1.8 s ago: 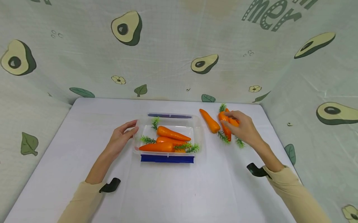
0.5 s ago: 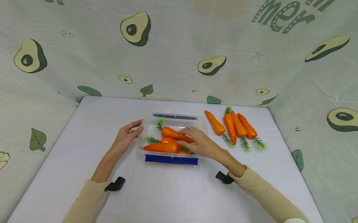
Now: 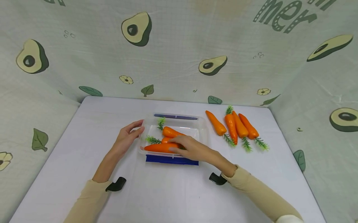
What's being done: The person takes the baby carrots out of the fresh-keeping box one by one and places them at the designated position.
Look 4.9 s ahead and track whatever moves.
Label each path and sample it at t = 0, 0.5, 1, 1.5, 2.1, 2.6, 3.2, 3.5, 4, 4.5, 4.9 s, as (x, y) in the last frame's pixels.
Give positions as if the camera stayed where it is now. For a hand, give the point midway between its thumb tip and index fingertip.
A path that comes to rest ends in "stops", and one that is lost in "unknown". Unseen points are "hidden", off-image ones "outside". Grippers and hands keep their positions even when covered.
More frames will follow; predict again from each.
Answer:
orange toy carrot with green leaves: (164, 148) (166, 147) (180, 134) (204, 127) (219, 133) (219, 141) stops
right hand: (169, 148) (171, 148) (188, 137) (212, 132) (227, 139) (226, 146) (224, 148) (226, 146) (221, 137) (203, 131) (188, 132)

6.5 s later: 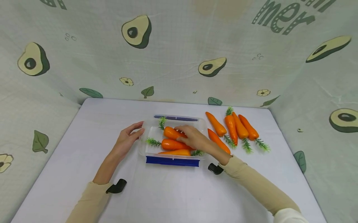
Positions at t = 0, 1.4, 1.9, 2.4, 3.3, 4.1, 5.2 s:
orange toy carrot with green leaves: (178, 134) (213, 124) (226, 134) (232, 146) (233, 155) stops
right hand: (175, 135) (213, 122) (228, 132) (235, 144) (235, 154) (227, 138) (185, 136)

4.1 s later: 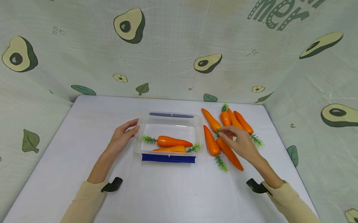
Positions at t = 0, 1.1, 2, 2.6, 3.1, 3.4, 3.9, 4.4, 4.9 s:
orange toy carrot with green leaves: (173, 142) (173, 142) (172, 142) (171, 141) (176, 131) (182, 126) (202, 123) (219, 128) (232, 133)
right hand: (222, 135) (181, 133) (166, 141) (166, 141) (170, 129) (178, 122) (201, 117) (219, 121) (235, 129)

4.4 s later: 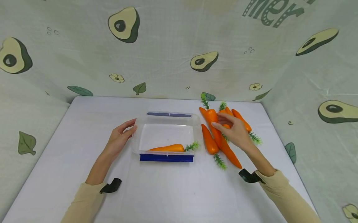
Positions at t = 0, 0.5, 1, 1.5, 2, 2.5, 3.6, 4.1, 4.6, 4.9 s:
orange toy carrot with green leaves: (215, 127) (229, 132) (239, 145) (241, 152) (241, 155) (243, 154) (244, 149) stops
right hand: (216, 120) (232, 127) (242, 138) (243, 146) (240, 149) (243, 145) (217, 126) (196, 125) (179, 134) (172, 141)

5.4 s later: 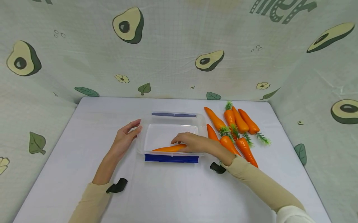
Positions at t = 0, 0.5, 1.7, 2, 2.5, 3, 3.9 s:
light orange toy carrot with green leaves: (173, 149) (171, 147) (196, 122) (210, 117) (231, 121) (247, 129) (258, 144)
right hand: (175, 150) (176, 150) (200, 127) (214, 123) (237, 126) (254, 135) (264, 149)

